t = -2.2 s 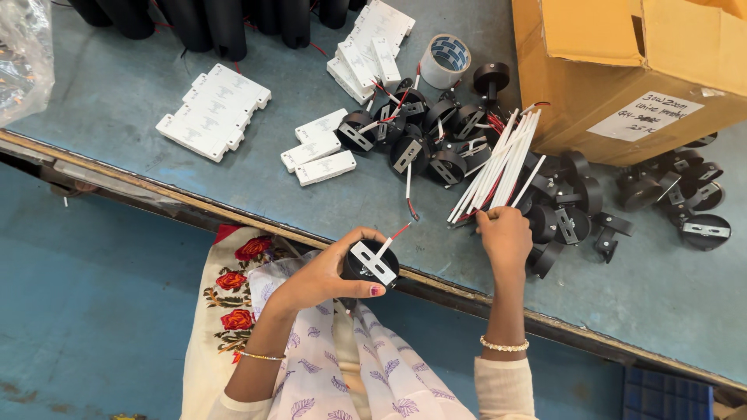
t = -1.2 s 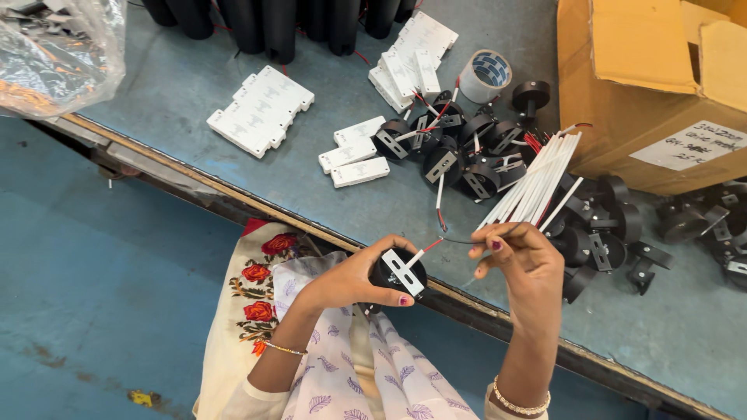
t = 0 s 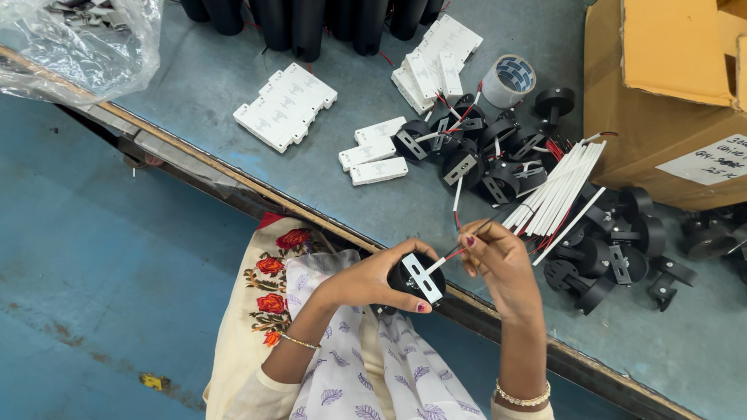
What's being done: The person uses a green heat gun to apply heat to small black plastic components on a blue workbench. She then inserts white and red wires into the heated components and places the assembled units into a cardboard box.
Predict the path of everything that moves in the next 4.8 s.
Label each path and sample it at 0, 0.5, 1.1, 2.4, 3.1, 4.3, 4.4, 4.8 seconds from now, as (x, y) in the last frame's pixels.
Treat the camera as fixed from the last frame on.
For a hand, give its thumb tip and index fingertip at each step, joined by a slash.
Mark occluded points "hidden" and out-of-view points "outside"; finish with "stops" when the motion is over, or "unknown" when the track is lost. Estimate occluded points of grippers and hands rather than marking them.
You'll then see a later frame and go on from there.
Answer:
thin black wire: (483, 225) (464, 230) (465, 245) (484, 255) (455, 242) (458, 239) (457, 239) (461, 233)
left hand: (423, 311)/(435, 263) (425, 312)/(436, 263) (423, 317)/(437, 270) (423, 308)/(432, 265) (419, 304)/(430, 256) (430, 265)/(438, 264) stops
right hand: (470, 238)/(464, 238) (469, 245)/(451, 251) (464, 244)/(459, 228) (478, 268)/(476, 247) (461, 249)/(460, 234) (450, 253)/(446, 247) (449, 252)/(444, 247) (471, 239)/(462, 225)

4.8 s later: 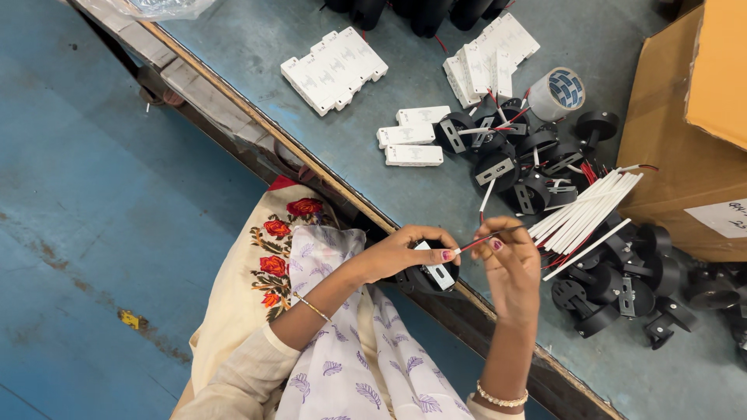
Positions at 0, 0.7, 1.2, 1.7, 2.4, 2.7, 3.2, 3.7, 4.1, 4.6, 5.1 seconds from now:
black round mount with white sleeved wire: (431, 267) (428, 263) (427, 262) (428, 267) (425, 266) (425, 263) (423, 263) (422, 263) (419, 249) (387, 204) (344, 185)
thin black wire: (488, 236) (475, 235) (472, 236) (473, 237) (460, 240) (455, 239) (449, 238) (449, 234) hidden hidden hidden
left hand: (449, 258)/(455, 263) (446, 252)/(451, 256) (445, 252)/(452, 257) (444, 256)/(450, 262) (441, 254)/(447, 259) (438, 251)/(445, 257) (436, 247)/(444, 256) (434, 244)/(441, 256) (421, 225)/(428, 230) (375, 178)/(391, 184) (317, 160)/(347, 169)
right hand: (497, 244)/(491, 228) (485, 238)/(481, 229) (483, 234)/(485, 221) (486, 233)/(491, 226) (468, 241)/(465, 235) (463, 239)/(459, 233) (456, 239)/(452, 231) (457, 229)/(453, 227) (474, 222)/(465, 209) (450, 238)/(434, 236) (417, 245)/(410, 245)

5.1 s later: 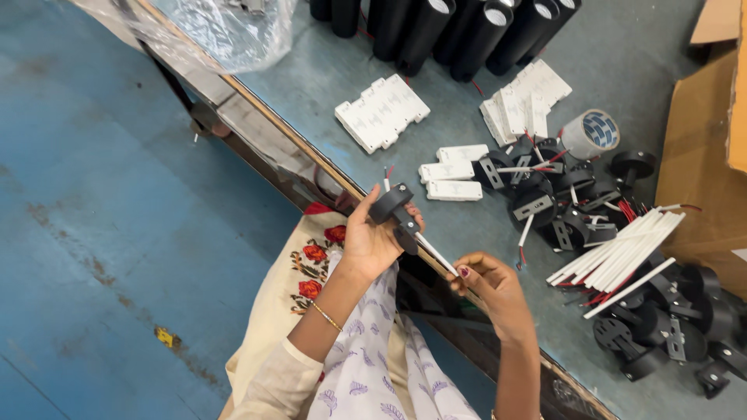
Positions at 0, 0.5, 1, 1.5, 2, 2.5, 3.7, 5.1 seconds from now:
black round mount with white sleeved wire: (393, 209) (336, 180) (370, 196) (547, 300) outside (718, 405) stops
left hand: (374, 186)/(401, 194) (317, 156)/(344, 165) (363, 176)/(382, 173) (508, 272)/(520, 263) (475, 232)/(475, 231) (491, 254)/(500, 246) outside (432, 217)/(438, 209)
right hand: (462, 268)/(454, 268) (425, 244)/(420, 243) (425, 263)/(442, 222) (550, 325)/(566, 309) outside (684, 366)/(689, 358) (555, 298)/(554, 290) outside

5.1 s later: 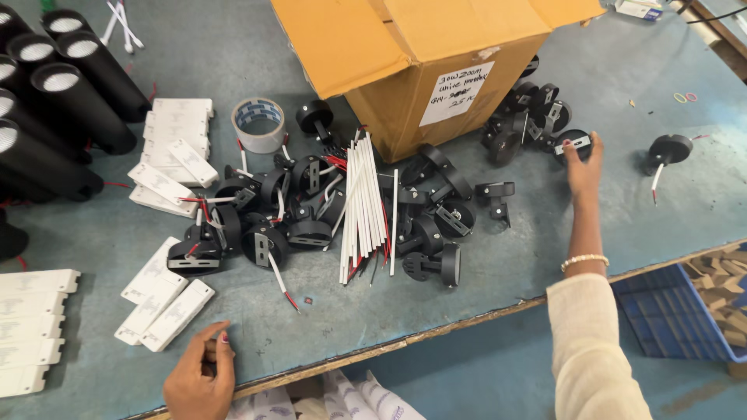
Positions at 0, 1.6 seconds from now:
black round mount with metal bracket: (572, 146) (530, 167)
open cardboard box: (426, 64) outside
right hand: (566, 142)/(592, 128) (421, 27)/outside

